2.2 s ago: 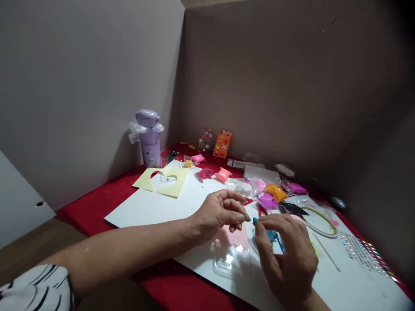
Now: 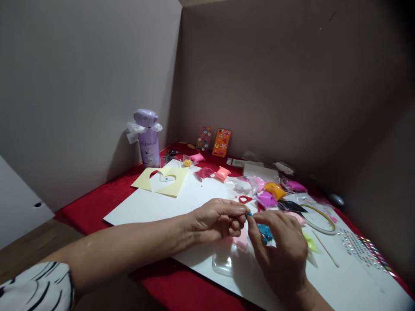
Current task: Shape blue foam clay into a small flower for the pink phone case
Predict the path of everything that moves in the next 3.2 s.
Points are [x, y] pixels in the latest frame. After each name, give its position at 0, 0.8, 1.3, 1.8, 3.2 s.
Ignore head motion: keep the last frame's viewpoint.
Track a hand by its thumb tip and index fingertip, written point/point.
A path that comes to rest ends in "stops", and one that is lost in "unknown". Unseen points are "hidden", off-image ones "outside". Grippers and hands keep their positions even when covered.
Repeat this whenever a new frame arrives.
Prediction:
small piece of blue foam clay: [249, 213] [244, 214] [241, 215] [242, 219] [245, 215]
left hand: [248, 211]/[248, 215] [250, 212]/[248, 209] [245, 207]/[250, 208] [249, 210]/[254, 213] [249, 210]/[243, 208]
right hand: [251, 221]/[254, 223] [248, 221]/[246, 219] [256, 218]/[254, 213] [254, 217]/[252, 215] [248, 221]/[244, 215]

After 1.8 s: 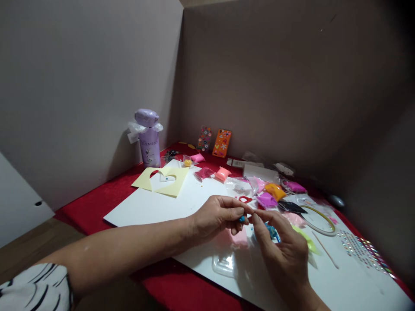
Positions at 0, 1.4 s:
left hand: [249, 210]/[254, 213] [250, 210]/[243, 208]

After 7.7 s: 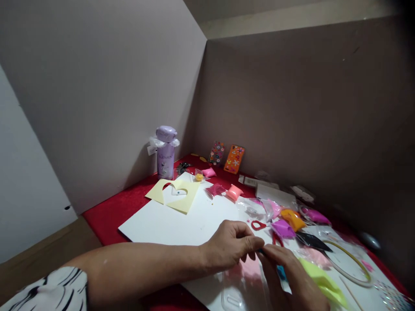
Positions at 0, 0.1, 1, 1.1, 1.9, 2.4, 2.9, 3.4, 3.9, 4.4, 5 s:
small piece of blue foam clay: [259, 251] [259, 249] [265, 251] [267, 252] [269, 252] [266, 249] [264, 247] [264, 248] [264, 252] [268, 254] [268, 252]
left hand: [268, 239]/[256, 248] [268, 239]/[259, 252] [272, 243]/[263, 252] [272, 251]/[264, 251] [274, 246]/[264, 251] [272, 242]/[264, 253] [268, 237]/[259, 253] [267, 237]/[260, 252] [270, 245]/[263, 255] [274, 247]/[265, 257] [274, 247]/[265, 254]

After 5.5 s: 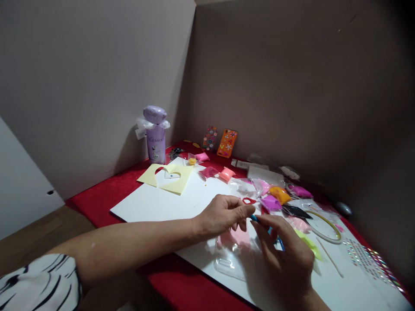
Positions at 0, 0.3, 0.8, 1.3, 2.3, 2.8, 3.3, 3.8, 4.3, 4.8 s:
small piece of blue foam clay: [254, 219] [254, 220] [255, 219] [255, 219] [255, 221] [267, 216] [257, 220] [255, 220] [252, 220] [250, 220]
left hand: [258, 207]/[250, 221] [261, 212]/[251, 220] [259, 212]/[252, 219] [259, 211]/[251, 222] [261, 214]/[250, 223] [261, 216]/[251, 222] [256, 209]/[250, 211] [258, 209]/[250, 218] [255, 206]/[244, 218] [256, 203]/[244, 220]
right hand: [257, 224]/[258, 220] [256, 224]/[256, 219] [257, 224]/[257, 219] [257, 226]/[256, 217] [257, 226]/[254, 219] [270, 215]/[272, 214] [261, 226]/[263, 213] [259, 224]/[258, 217] [251, 225]/[251, 213] [254, 228]/[251, 222]

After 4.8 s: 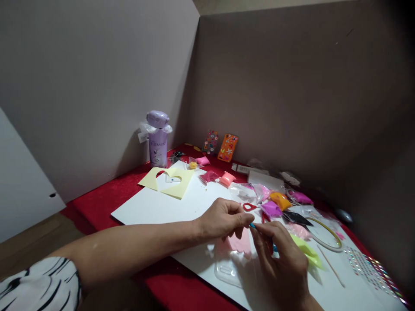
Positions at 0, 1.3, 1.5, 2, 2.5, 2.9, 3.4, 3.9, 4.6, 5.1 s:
small piece of blue foam clay: [252, 226] [254, 227] [255, 228] [253, 226] [254, 229] [255, 228] [255, 227] [254, 222] [255, 226] [263, 225]
left hand: [258, 210]/[246, 226] [260, 217]/[249, 230] [262, 219]/[251, 228] [259, 216]/[250, 228] [262, 220]/[251, 228] [261, 221]/[252, 228] [259, 219]/[253, 226] [256, 211]/[253, 226] [258, 219]/[254, 224] [258, 216]/[251, 221]
right hand: [255, 235]/[252, 229] [257, 234]/[255, 229] [257, 234]/[255, 227] [256, 234]/[255, 230] [256, 234]/[256, 230] [255, 235]/[258, 232] [257, 234]/[258, 232] [256, 233]/[258, 233] [256, 234]/[259, 231] [261, 229]/[263, 219]

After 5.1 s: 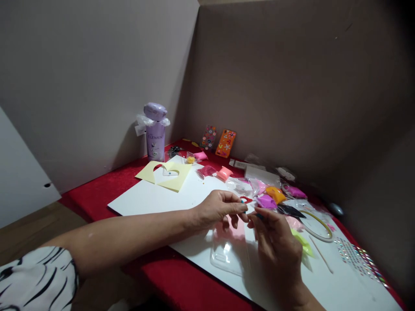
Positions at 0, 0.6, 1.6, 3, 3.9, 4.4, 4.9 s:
small piece of blue foam clay: [257, 215] [260, 214] [254, 220] hidden [241, 236] [238, 240] [244, 243]
clear phone case with pink clay: [229, 242] [229, 242] [228, 236] [217, 212] [212, 202] stops
left hand: [252, 206]/[246, 212] [243, 203]/[232, 205] [224, 204]/[220, 206] [212, 189]/[211, 191] [248, 246]/[237, 239] [236, 230]/[242, 232] [247, 236]/[245, 236]
right hand: [255, 220]/[258, 210] [255, 218]/[259, 208] [260, 215]/[260, 213] [245, 218]/[244, 227] [258, 215]/[255, 215] [257, 216]/[257, 210] [261, 215]/[261, 209]

